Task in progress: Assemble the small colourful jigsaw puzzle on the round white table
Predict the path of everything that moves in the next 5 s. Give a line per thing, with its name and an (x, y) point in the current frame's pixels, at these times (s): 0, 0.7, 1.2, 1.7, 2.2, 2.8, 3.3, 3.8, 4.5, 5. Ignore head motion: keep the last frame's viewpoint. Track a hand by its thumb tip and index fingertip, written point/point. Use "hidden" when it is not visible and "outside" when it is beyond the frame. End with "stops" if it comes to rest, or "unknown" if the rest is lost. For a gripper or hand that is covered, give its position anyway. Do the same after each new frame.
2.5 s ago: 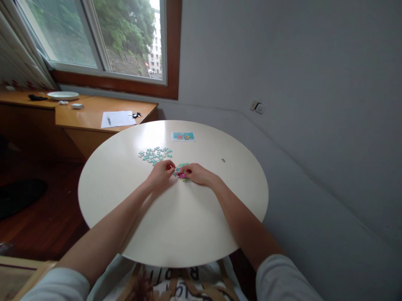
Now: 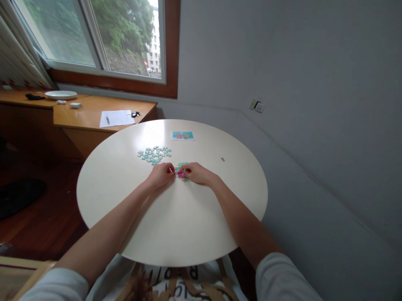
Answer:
small jigsaw piece: (222, 159) (222, 159) (222, 159) (221, 159) (220, 160) (221, 159) (217, 156) (206, 157) (200, 160) (198, 161)
right hand: (184, 174)/(178, 175) (184, 174)/(179, 175) (212, 154)/(207, 152) (221, 160)/(219, 159) (221, 159)/(223, 160) (220, 160)/(220, 158) (217, 157)/(213, 156) (205, 156)/(204, 155) (200, 158)/(196, 155) (197, 160)/(195, 158)

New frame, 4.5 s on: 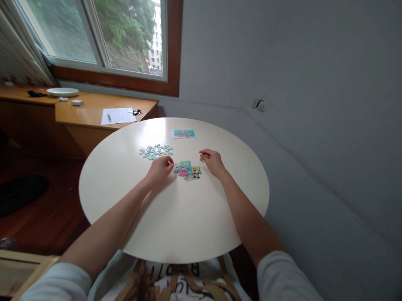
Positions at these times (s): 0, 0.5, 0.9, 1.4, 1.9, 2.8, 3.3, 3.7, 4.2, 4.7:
right hand: (201, 156)/(198, 154) (198, 158)/(197, 156) (204, 155)/(200, 153) (205, 156)/(201, 153) (206, 157)/(201, 153) (203, 158)/(199, 156) (203, 160)/(196, 163) (200, 161)/(192, 165) (202, 158)/(193, 159) (201, 160)/(194, 164)

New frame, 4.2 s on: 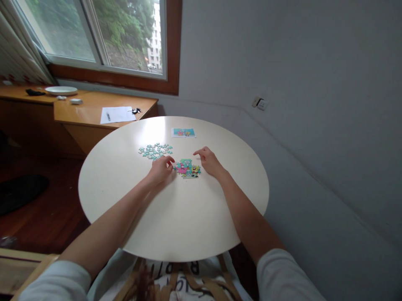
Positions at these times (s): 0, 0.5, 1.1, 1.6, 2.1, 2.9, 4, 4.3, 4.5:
left hand: (170, 165)/(175, 164) (170, 165)/(175, 164) (170, 165)/(175, 164) (170, 165)/(175, 164) (170, 165)/(175, 164) (170, 165)/(175, 164) (168, 163)/(172, 162) (147, 150)/(151, 149) (145, 150)/(148, 148)

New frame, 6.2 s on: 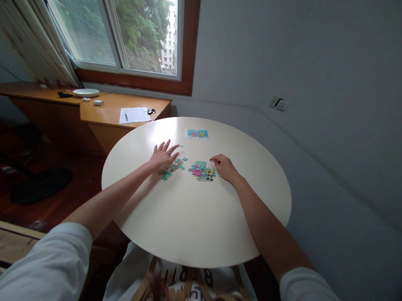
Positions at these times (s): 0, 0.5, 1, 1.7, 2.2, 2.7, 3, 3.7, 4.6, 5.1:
bunch of loose turquoise puzzle pieces: (171, 166) (169, 166) (170, 167) (170, 172) (163, 169) stops
small turquoise jigsaw piece: hidden hidden hidden hidden hidden hidden (168, 175) (168, 175) (187, 167) (196, 164)
left hand: (178, 153)/(177, 145) (179, 145)/(178, 142) (180, 155)/(181, 152) (176, 159)/(177, 162) (173, 181)/(169, 177) (171, 179)/(168, 177) (170, 180)/(167, 178) (169, 181)/(167, 179) (187, 171)/(186, 171) (197, 169)/(195, 161)
right hand: (215, 161)/(209, 162) (215, 162)/(208, 162) (215, 162)/(208, 162) (215, 163)/(209, 162) (215, 163)/(209, 162) (216, 162)/(211, 161) (218, 162)/(214, 161) (217, 161)/(213, 160) (206, 160)/(201, 159) (194, 167)/(195, 164)

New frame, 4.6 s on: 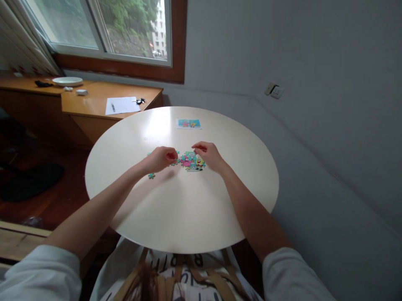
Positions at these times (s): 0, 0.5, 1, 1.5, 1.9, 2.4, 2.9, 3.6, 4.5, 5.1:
small turquoise jigsaw piece: (175, 158) (185, 155) (200, 150) (200, 152) (199, 154) (198, 154) (198, 154) (197, 154) hidden hidden
left hand: (175, 162)/(175, 162) (186, 159)/(184, 151) (182, 156)/(184, 153) (187, 161)/(188, 154) (188, 164)/(189, 156) (188, 163)/(188, 156) (187, 163)/(189, 156) (180, 156)/(183, 151) (177, 156)/(182, 153) (174, 156)/(180, 153)
right hand: (195, 150)/(191, 149) (183, 157)/(184, 154) (199, 149)/(199, 149) (199, 153)/(198, 152) (199, 154)/(197, 154) (198, 155)/(196, 155) (198, 155)/(197, 155) (202, 148)/(202, 149) (199, 154)/(194, 154) (205, 153)/(197, 154)

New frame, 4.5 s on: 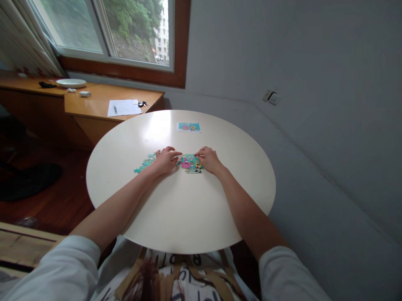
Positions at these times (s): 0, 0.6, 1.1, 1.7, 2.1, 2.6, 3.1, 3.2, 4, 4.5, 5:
left hand: (177, 158)/(182, 155) (174, 158)/(179, 155) (170, 158)/(176, 155) (177, 161)/(182, 163) stops
right hand: (199, 156)/(194, 156) (204, 155)/(196, 156) (204, 156)/(198, 159) (205, 156)/(198, 159) (199, 158)/(189, 157) (207, 156)/(199, 159) (196, 160)/(186, 162) (200, 159)/(191, 161) (212, 158)/(205, 161) stops

